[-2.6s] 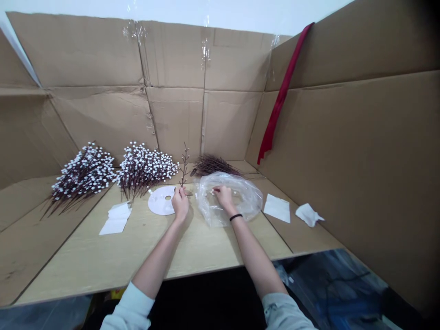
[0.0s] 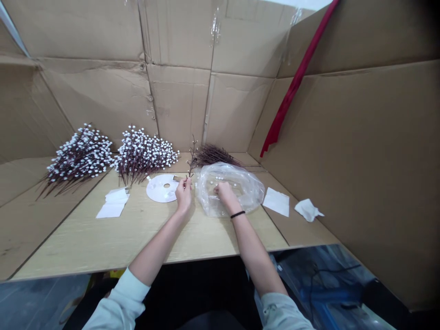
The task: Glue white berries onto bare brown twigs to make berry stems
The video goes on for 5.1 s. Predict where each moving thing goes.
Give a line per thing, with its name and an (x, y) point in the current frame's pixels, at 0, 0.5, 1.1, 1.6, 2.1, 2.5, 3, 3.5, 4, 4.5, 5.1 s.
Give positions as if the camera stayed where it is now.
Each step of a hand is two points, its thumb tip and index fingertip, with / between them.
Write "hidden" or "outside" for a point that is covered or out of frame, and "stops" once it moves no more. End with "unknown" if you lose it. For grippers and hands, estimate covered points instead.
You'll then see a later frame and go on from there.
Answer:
brown branching twig: (191, 165) (191, 167) (192, 170) (196, 173) (196, 174) (196, 175) (197, 175) stops
left hand: (189, 179)/(192, 182) (189, 179)/(190, 178) (193, 178)/(194, 180) (196, 182)/(195, 185) (197, 182)/(195, 186) (198, 182)/(196, 187) (200, 183)/(198, 186) (200, 183)/(198, 185) (200, 183)/(199, 185) (200, 180)/(197, 178) (198, 180)/(198, 179)
right hand: (218, 191)/(216, 194) (214, 190)/(214, 194) (211, 186)/(207, 183) (207, 179)/(206, 176) (204, 181)/(203, 177) (204, 181)/(202, 178) (204, 181)/(203, 178) (204, 181)/(203, 178) (203, 181)/(202, 178) (205, 181)/(203, 177) (208, 180)/(207, 176)

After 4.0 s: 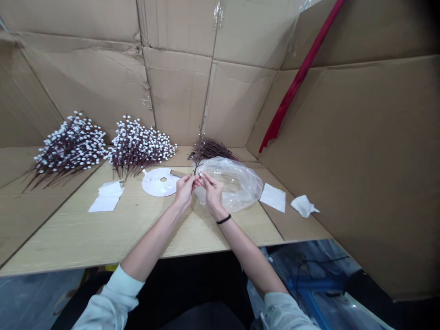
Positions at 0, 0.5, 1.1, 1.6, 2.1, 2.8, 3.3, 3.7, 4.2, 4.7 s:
small white berry: (201, 174) (201, 173) (205, 172) (203, 173) (201, 173) hidden hidden hidden hidden (193, 166)
left hand: (199, 177)/(197, 179) (198, 174)/(195, 172) (196, 174)/(196, 173) (196, 176)/(198, 174) (197, 177)/(200, 173) (196, 179)/(201, 174) (197, 179)/(200, 175) (196, 179)/(201, 174) (196, 179)/(200, 174) (197, 171)/(194, 170)
right hand: (201, 176)/(200, 172) (203, 175)/(201, 171) (206, 174)/(205, 170) (206, 175)/(204, 172) (205, 176)/(204, 172) (205, 175)/(203, 172) (204, 175)/(203, 172) (203, 175)/(202, 171) (203, 175)/(201, 172) (210, 173)/(208, 171)

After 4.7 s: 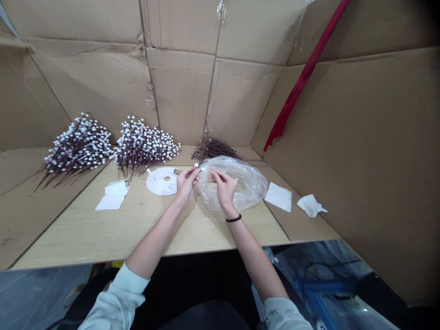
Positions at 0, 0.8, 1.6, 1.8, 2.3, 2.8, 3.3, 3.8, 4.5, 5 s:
small white berry: (197, 165) (204, 185) (197, 177) hidden hidden hidden hidden hidden hidden hidden
left hand: (200, 170)/(198, 169) (208, 177)/(207, 173) (201, 171)/(198, 174) (203, 172)/(200, 176) (205, 173)/(202, 178) (205, 174)/(203, 178) (204, 173)/(202, 178) (205, 174)/(202, 178) (201, 171)/(202, 175) (195, 169)/(195, 170)
right hand: (213, 172)/(212, 170) (209, 174)/(206, 178) (206, 176)/(209, 175) (210, 174)/(211, 168) (209, 174)/(209, 171) (208, 175)/(208, 172) (209, 174)/(209, 171) (207, 175)/(207, 172) (208, 175)/(207, 171) (218, 171)/(212, 173)

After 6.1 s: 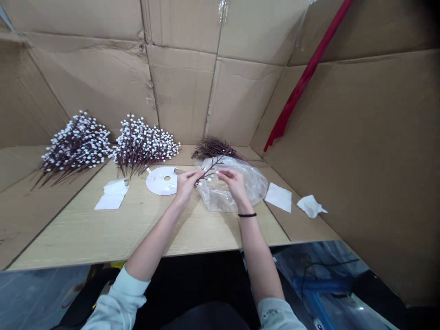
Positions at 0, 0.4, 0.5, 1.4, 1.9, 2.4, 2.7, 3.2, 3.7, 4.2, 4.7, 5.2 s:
brown branching twig: (206, 171) (214, 177) (214, 177) (215, 178) (214, 178) (214, 176) (216, 182) stops
left hand: (203, 171)/(204, 172) (210, 177)/(212, 176) (210, 177)/(212, 177) (210, 178)/(212, 178) (210, 177)/(211, 179) (210, 177)/(212, 177) (215, 180)/(216, 182) stops

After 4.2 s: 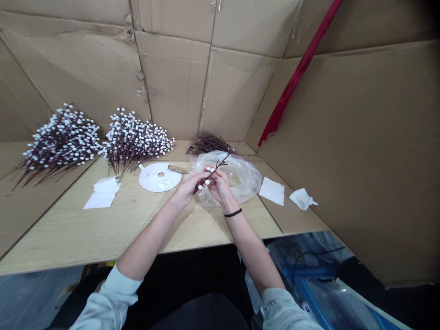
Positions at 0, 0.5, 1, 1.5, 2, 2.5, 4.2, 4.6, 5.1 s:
brown branching twig: (210, 175) (209, 175) (210, 176) (211, 175) (212, 170) (204, 174) (200, 183) (198, 188) (195, 190)
left hand: (211, 174)/(209, 178) (211, 173)/(209, 176) (211, 172)/(210, 177) (212, 173)/(213, 177) (206, 173)/(206, 174) (205, 176)/(209, 162) (203, 170)/(201, 173) (201, 174)/(200, 177) (200, 175)/(200, 179)
right hand: (208, 173)/(207, 168) (208, 174)/(207, 168) (208, 174)/(208, 170) (209, 172)/(208, 165) (247, 151)/(242, 150) (226, 134)/(223, 137) (212, 175)/(207, 175) (209, 168)/(207, 166) (205, 173)/(202, 170)

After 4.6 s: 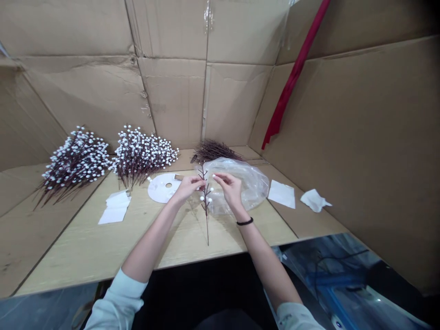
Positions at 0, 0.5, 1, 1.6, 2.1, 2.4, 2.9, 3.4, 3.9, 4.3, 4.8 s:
brown branching twig: (206, 197) (203, 199) (202, 199) (202, 200) (206, 201) (204, 200) (202, 199) (203, 199) (201, 195) (198, 192) (198, 193)

